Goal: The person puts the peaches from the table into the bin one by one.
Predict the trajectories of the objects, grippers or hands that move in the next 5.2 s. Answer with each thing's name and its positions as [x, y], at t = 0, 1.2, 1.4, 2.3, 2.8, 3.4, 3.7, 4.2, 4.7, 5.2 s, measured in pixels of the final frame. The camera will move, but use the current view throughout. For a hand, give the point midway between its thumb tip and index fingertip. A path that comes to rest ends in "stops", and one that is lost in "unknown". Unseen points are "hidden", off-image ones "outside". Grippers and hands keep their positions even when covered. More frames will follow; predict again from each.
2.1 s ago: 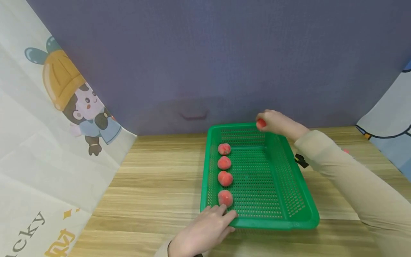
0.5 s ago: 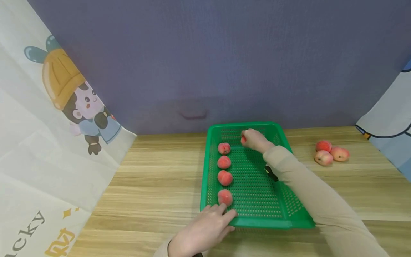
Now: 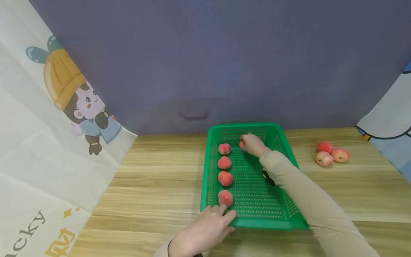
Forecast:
right hand: [245, 144] [243, 148] [243, 148] [241, 143] [242, 144] [246, 144] [251, 144] [261, 141] [276, 138] [295, 136]

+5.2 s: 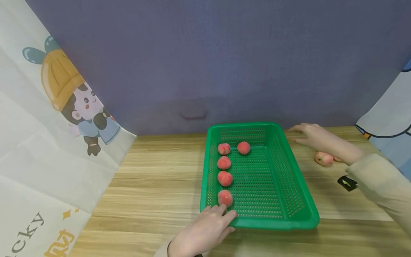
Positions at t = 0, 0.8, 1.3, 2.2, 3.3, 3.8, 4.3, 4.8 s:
right hand: [294, 136] [313, 142] [317, 148] [322, 154] [321, 157] [321, 159] [320, 157] [318, 154]

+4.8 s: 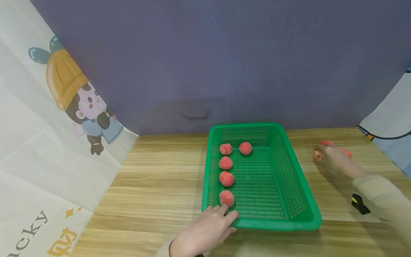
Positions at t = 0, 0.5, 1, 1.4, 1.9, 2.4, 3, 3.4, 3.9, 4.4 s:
pale pink-yellow peach: [319, 155] [316, 149] [314, 144] [313, 141] [308, 136] [299, 131] [285, 128] [274, 130] [263, 133] [253, 139]
right hand: [320, 155] [317, 150] [314, 145] [313, 142] [310, 138] [299, 132] [284, 129] [273, 130] [264, 133] [257, 141]

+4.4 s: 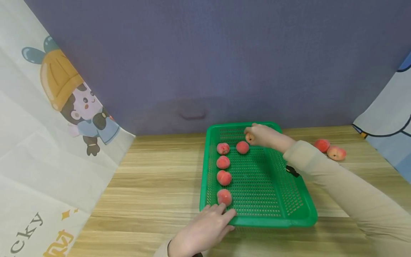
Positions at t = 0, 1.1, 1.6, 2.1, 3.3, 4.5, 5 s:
pale pink-yellow peach: [250, 138] [243, 150] [244, 155] [245, 159] [245, 162] stops
right hand: [254, 140] [245, 153] [248, 155] [248, 160] [247, 165] [245, 166] [243, 163]

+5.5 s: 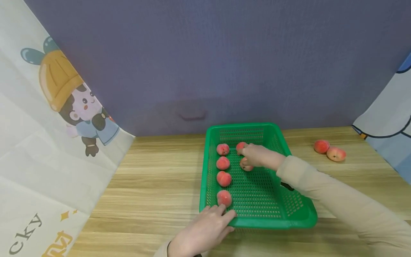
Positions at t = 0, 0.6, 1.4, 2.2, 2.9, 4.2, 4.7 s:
right hand: [242, 161] [247, 153] [261, 141] [296, 133] [320, 133] [333, 144] [333, 149]

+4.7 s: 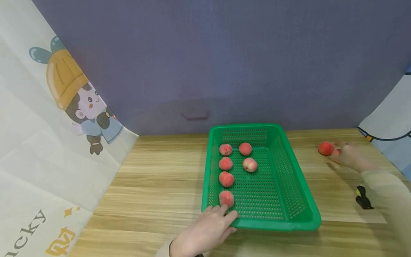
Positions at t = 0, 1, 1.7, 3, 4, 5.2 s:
pink-orange peach: [338, 154] [335, 155] [336, 154] [333, 143] [321, 135] [296, 133]
right hand: [337, 151] [337, 155] [340, 156] [335, 142] [324, 136] [295, 135]

